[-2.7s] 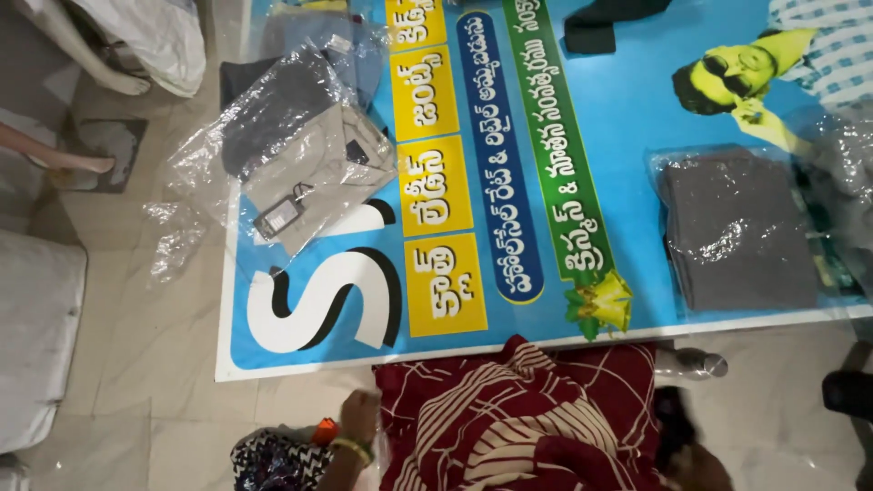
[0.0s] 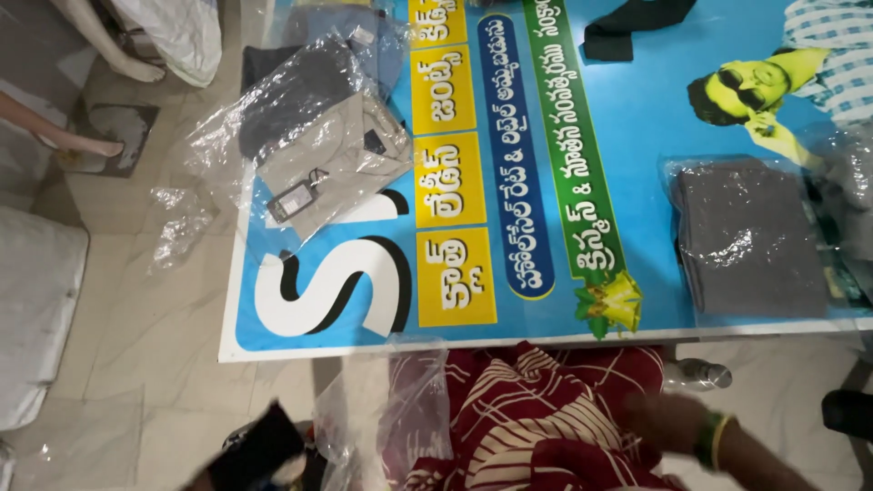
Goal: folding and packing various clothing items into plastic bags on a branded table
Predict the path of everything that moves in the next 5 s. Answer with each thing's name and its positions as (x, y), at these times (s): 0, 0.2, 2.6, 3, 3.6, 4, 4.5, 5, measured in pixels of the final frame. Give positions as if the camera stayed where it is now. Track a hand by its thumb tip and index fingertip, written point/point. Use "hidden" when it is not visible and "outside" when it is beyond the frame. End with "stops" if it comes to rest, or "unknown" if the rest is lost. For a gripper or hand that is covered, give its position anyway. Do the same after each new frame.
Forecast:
black printed T-shirt: hidden (210, 447) (266, 340) (315, 240) (392, 220) (457, 229) (487, 260) (467, 71)
right hand: (632, 424)/(621, 422) (630, 327)/(630, 317) (346, 328)/(326, 293) (529, 127)/(531, 111) (597, 239)/(604, 224) (815, 135)/(774, 132) (763, 144)/(749, 131) (744, 66)/(723, 54)

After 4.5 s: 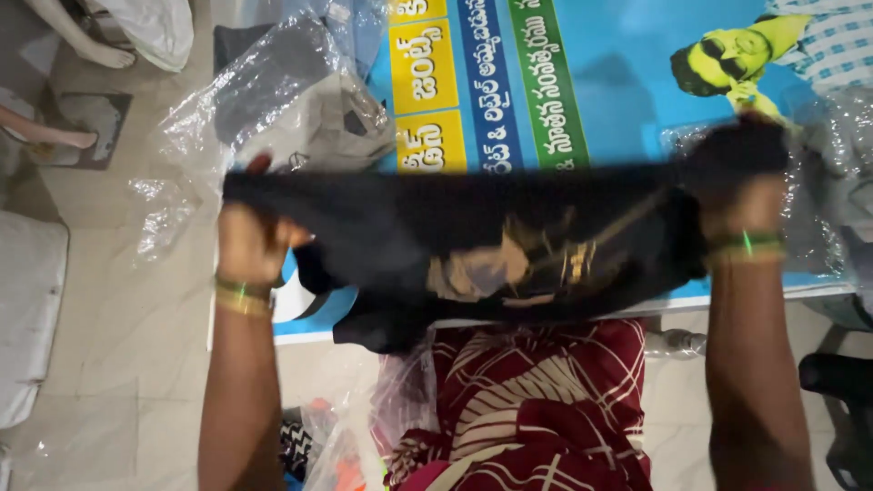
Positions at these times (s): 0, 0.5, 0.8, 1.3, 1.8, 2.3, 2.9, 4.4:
black printed T-shirt: (484, 245) (458, 50) (482, 160) (498, 202) (498, 197) (495, 197) (475, 203) (490, 201)
folded grey garment in plastic bag: (784, 205) (784, 205) (784, 205) (784, 205) (733, 184) (765, 172) (740, 179) (740, 179)
left hand: (242, 166)/(273, 154) (176, 31)/(236, 6) (323, 222)/(339, 220) (346, 299)/(329, 298) (389, 254)/(372, 229) (367, 276)/(344, 255) (342, 258)/(316, 241) (330, 322)/(335, 330)
right hand: (762, 119)/(748, 105) (743, 37)/(721, 24) (645, 222)/(643, 205) (645, 287)/(649, 255) (657, 221)/(679, 198) (698, 209)/(727, 196) (666, 236)/(671, 224) (682, 294)/(669, 285)

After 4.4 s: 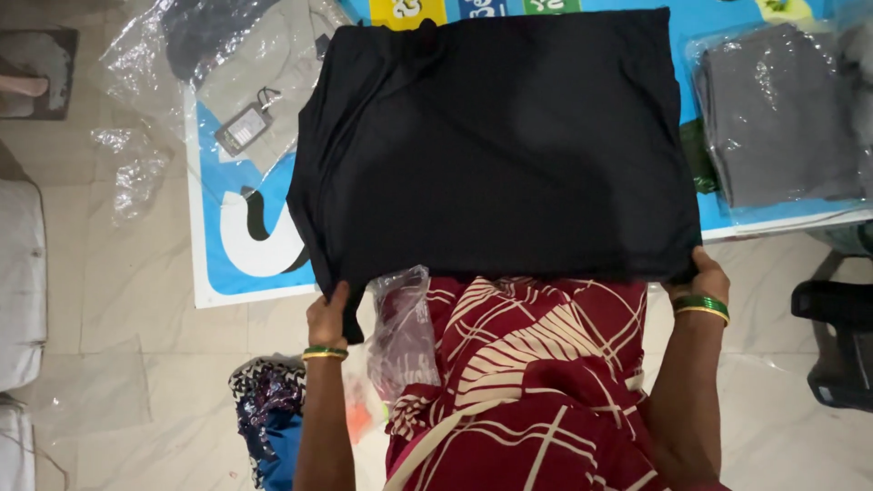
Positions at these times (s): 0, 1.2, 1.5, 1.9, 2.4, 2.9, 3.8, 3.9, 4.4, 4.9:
black printed T-shirt: (498, 153) (511, 133) (510, 152) (512, 153) (509, 158) (513, 154) (501, 159) (498, 152) (493, 141) (493, 186)
folded grey garment in plastic bag: (777, 117) (777, 117) (777, 117) (777, 117) (782, 135) (766, 132) stops
left hand: (334, 287)/(339, 294) (388, 248)/(370, 219) (363, 260)/(363, 244) (360, 261)/(360, 248) (372, 267)/(360, 244) (373, 181)/(361, 162) (284, 65)/(289, 68) (271, 61)/(276, 59) (261, 104)/(256, 98) (301, 188)/(300, 190)
right hand: (702, 249)/(688, 238) (630, 222)/(641, 193) (674, 206)/(683, 194) (690, 227)/(709, 229) (725, 223)/(726, 211) (682, 135)/(681, 129) (668, 73)/(670, 68) (674, 74)/(677, 66) (705, 73)/(704, 67) (672, 234)/(669, 207)

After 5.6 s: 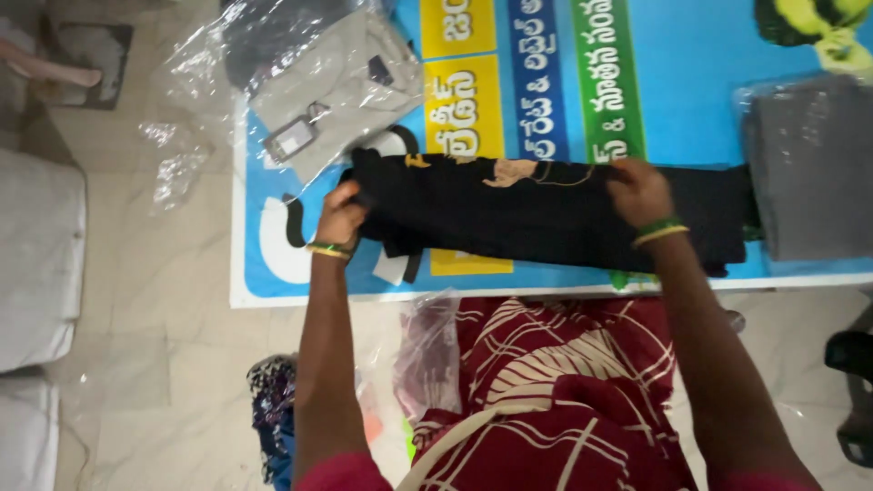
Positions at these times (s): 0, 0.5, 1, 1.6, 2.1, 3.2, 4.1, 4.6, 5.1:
black printed T-shirt: (539, 211) (548, 226) (524, 218) (542, 218) (541, 211) (542, 205) (532, 199) (526, 190) (519, 193)
left hand: (364, 208)/(364, 195) (399, 212)/(412, 204) (396, 202)/(399, 196) (394, 189)/(398, 186) (394, 188)/(390, 184) (397, 214)/(388, 189) (459, 237)/(458, 219) (463, 211)/(466, 208) (525, 261)/(525, 223)
right hand: (611, 185)/(614, 165) (452, 200)/(439, 178) (425, 119)/(428, 110) (456, 192)/(473, 181) (483, 205)/(490, 203) (501, 226)/(493, 201) (726, 236)/(742, 241) (728, 250)/(738, 250) (689, 235)/(721, 229)

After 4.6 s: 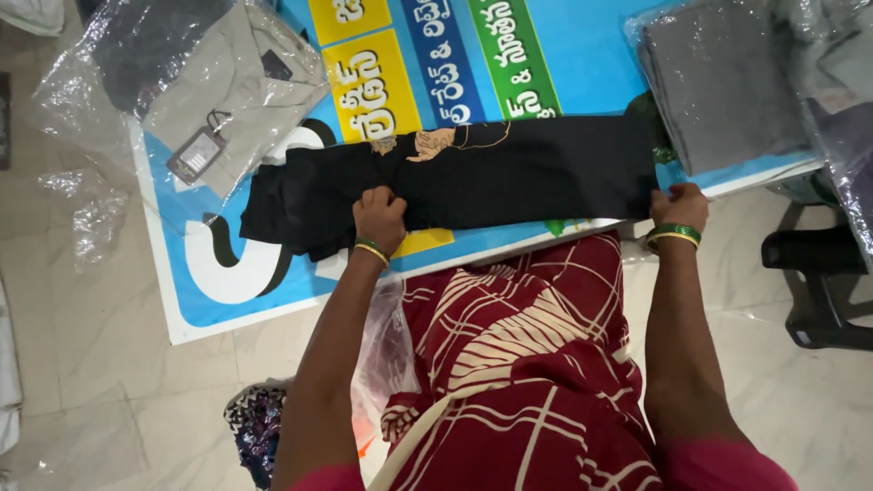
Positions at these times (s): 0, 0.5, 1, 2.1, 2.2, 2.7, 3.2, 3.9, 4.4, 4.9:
black printed T-shirt: (457, 177) (451, 182) (419, 196) (394, 200) (395, 200) (422, 199) stops
left hand: (399, 213)/(402, 209) (471, 248)/(462, 211) (461, 172)/(475, 174) (449, 150)/(451, 140) (458, 145)/(456, 134) (558, 99)/(548, 92) (524, 111)/(522, 106) (451, 174)/(451, 163) (448, 181)/(447, 187) (476, 219)/(467, 187)
right hand: (658, 192)/(667, 190) (621, 186)/(648, 173) (560, 159)/(565, 141) (528, 225)/(529, 212) (528, 227)/(529, 207) (528, 240)/(524, 236) (525, 225)/(527, 203) (529, 254)/(526, 245) (548, 207)/(550, 194) (555, 183)/(563, 174)

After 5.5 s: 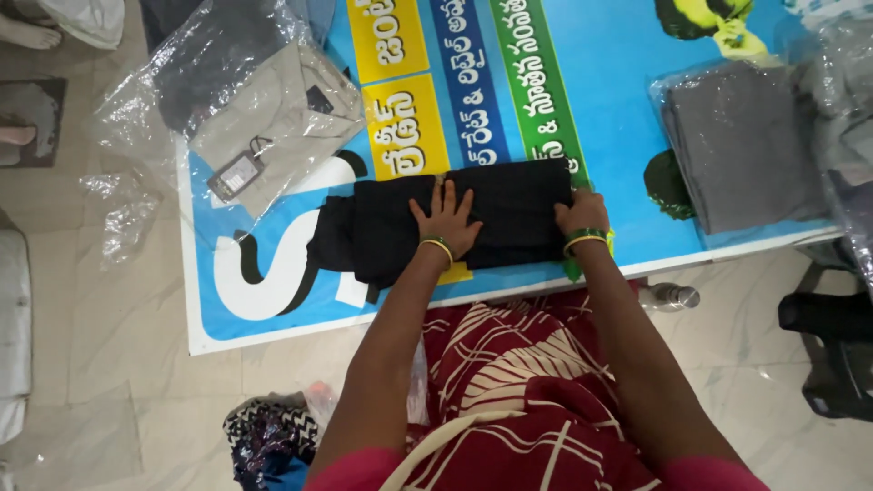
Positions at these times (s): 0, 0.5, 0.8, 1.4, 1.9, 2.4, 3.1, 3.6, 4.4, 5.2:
black printed T-shirt: (447, 221) (468, 211) (441, 207) (440, 204) (504, 153) (547, 178) (540, 178) (539, 176) (532, 189) (524, 192)
empty clear plastic bag: (375, 382) (375, 382) (375, 382) (375, 382) (375, 382) (406, 368) (434, 392) (397, 383) (436, 346) (489, 285)
left hand: (482, 222)/(470, 190) (528, 225)/(515, 195) (483, 181)/(495, 174) (385, 206)/(380, 193) (364, 221)/(365, 219) (427, 337)/(407, 309) (440, 299)/(435, 297) (442, 282)/(441, 274) (501, 305)/(503, 298) (482, 198)/(476, 184)
right hand: (558, 205)/(576, 194) (603, 187)/(588, 178) (509, 162)/(515, 143) (495, 192)/(510, 181) (538, 128)/(545, 126) (510, 222)/(502, 207) (506, 228)/(500, 216) (509, 231)/(501, 220) (534, 217)/(527, 215) (571, 161)/(568, 154)

